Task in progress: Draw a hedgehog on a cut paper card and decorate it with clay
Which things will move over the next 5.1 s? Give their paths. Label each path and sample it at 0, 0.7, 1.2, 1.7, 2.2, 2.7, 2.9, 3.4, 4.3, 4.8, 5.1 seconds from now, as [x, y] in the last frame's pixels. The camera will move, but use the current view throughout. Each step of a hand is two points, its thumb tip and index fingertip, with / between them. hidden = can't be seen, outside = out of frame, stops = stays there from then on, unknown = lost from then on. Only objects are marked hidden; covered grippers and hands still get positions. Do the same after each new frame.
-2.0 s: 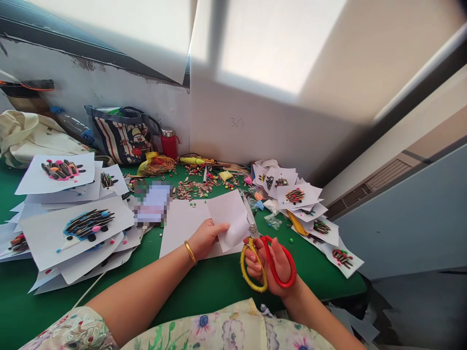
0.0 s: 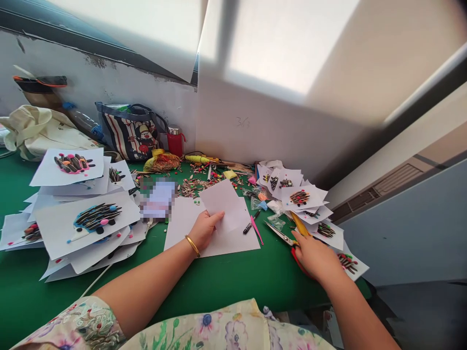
red and yellow scissors: [289, 240] [303, 253] stops
white paper card: [223, 207] [230, 207] [231, 207] [232, 205] [231, 206] [209, 188] [201, 184] [227, 199] [230, 203] stops
white paper card: hidden hidden hidden [236, 208] [236, 208] [233, 219] [220, 245] [227, 246] stops
left hand: [226, 212]/[225, 209] [227, 213]/[226, 210] [223, 206]/[220, 212] [220, 207]/[219, 210] [223, 207]/[220, 211] [204, 195]/[202, 198] [201, 192]/[196, 196] [223, 207]/[221, 208] [212, 199]/[207, 198] [214, 200]/[211, 200] [214, 200]/[211, 200]
right hand: [298, 246]/[292, 233] [237, 207]/[236, 207] [239, 208]/[236, 208] [241, 207]/[238, 205] [242, 206]/[237, 207] [242, 210]/[239, 207] [227, 231]/[223, 230] [241, 206]/[238, 208] [243, 206]/[241, 209] [242, 206]/[239, 207] [242, 205]/[239, 203]

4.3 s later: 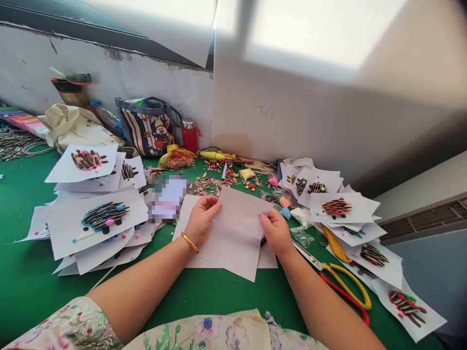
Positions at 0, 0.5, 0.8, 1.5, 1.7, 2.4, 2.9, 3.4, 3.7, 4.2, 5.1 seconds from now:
white paper card: [243, 211] [242, 211] [242, 211] [235, 226] [240, 242] [239, 233] [240, 216] [240, 233] [236, 237] stops
black pen: [263, 241] [263, 241] [263, 241] [265, 239] [265, 236] [265, 220] [265, 221] [264, 219] [262, 221] [264, 221] [254, 247]
left hand: [222, 204]/[218, 201] [225, 205]/[222, 203] [224, 205]/[222, 204] [225, 234]/[239, 230] [227, 250]/[241, 245] [231, 239]/[237, 226] [231, 238]/[229, 229] [230, 219]/[232, 217] [225, 221]/[226, 220] [222, 222]/[225, 222] [220, 220]/[224, 222]
right hand: [260, 214]/[257, 216] [259, 213]/[255, 214] [258, 212]/[255, 209] [262, 226]/[255, 225] [271, 235]/[262, 235] [271, 224]/[266, 222] [259, 224]/[258, 218] [262, 222]/[261, 223] [260, 224]/[257, 221] [261, 225]/[259, 222] [237, 245]/[232, 242]

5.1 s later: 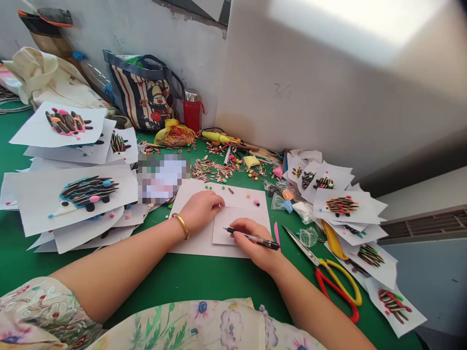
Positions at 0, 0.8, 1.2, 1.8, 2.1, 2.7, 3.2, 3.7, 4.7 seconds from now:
left hand: [218, 206]/[222, 209] [223, 223]/[226, 215] stops

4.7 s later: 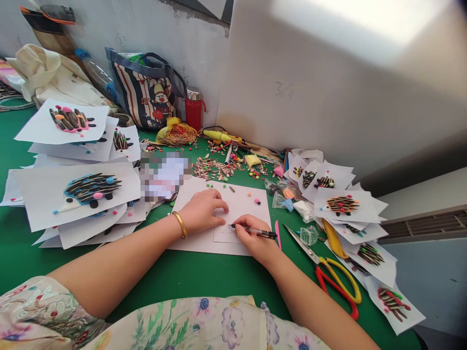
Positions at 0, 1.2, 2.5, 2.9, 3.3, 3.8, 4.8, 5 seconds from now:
black pen: [255, 231] [259, 231] [260, 224] [270, 223] [280, 226] [261, 236] [278, 226] [281, 226]
right hand: [238, 226]/[233, 227] [242, 228]/[238, 231] [246, 218]/[241, 216] [258, 219]/[255, 222] [262, 222]/[259, 224] [243, 233]/[241, 235] [263, 222]/[263, 227] [263, 220]/[261, 224]

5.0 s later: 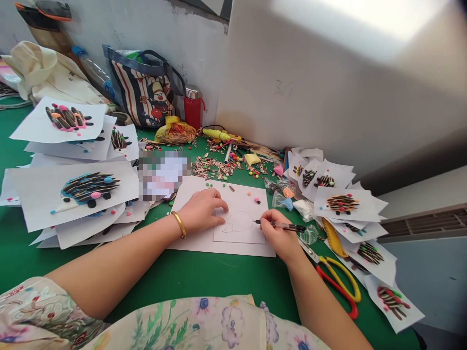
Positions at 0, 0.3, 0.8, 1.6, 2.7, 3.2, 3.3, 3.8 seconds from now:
black pen: [281, 226] [263, 233] [255, 234] [264, 234] [259, 234] [273, 228] [271, 229] [266, 231]
right hand: [262, 220]/[261, 223] [245, 227]/[243, 228] [238, 230]/[235, 230] [245, 230]/[244, 234] [242, 228]/[240, 231] [255, 223]/[253, 226] [253, 225]/[250, 228] [248, 227]/[246, 230]

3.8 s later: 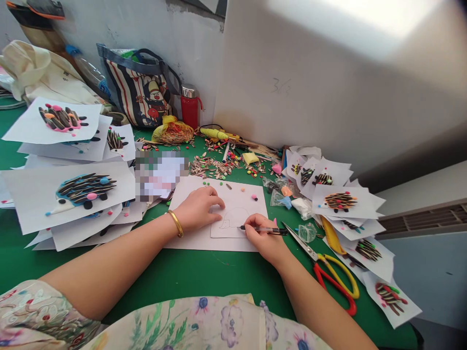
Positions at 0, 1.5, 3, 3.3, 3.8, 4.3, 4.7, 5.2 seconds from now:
black pen: [264, 229] [265, 229] [272, 226] [272, 225] [272, 224] [277, 222] [273, 223] [252, 226]
right hand: [247, 226]/[245, 229] [249, 226]/[247, 230] [255, 224]/[254, 228] [256, 223]/[255, 228] [256, 221]/[255, 226] [259, 216]/[257, 217] [260, 214]/[257, 208] [237, 220]/[232, 217]

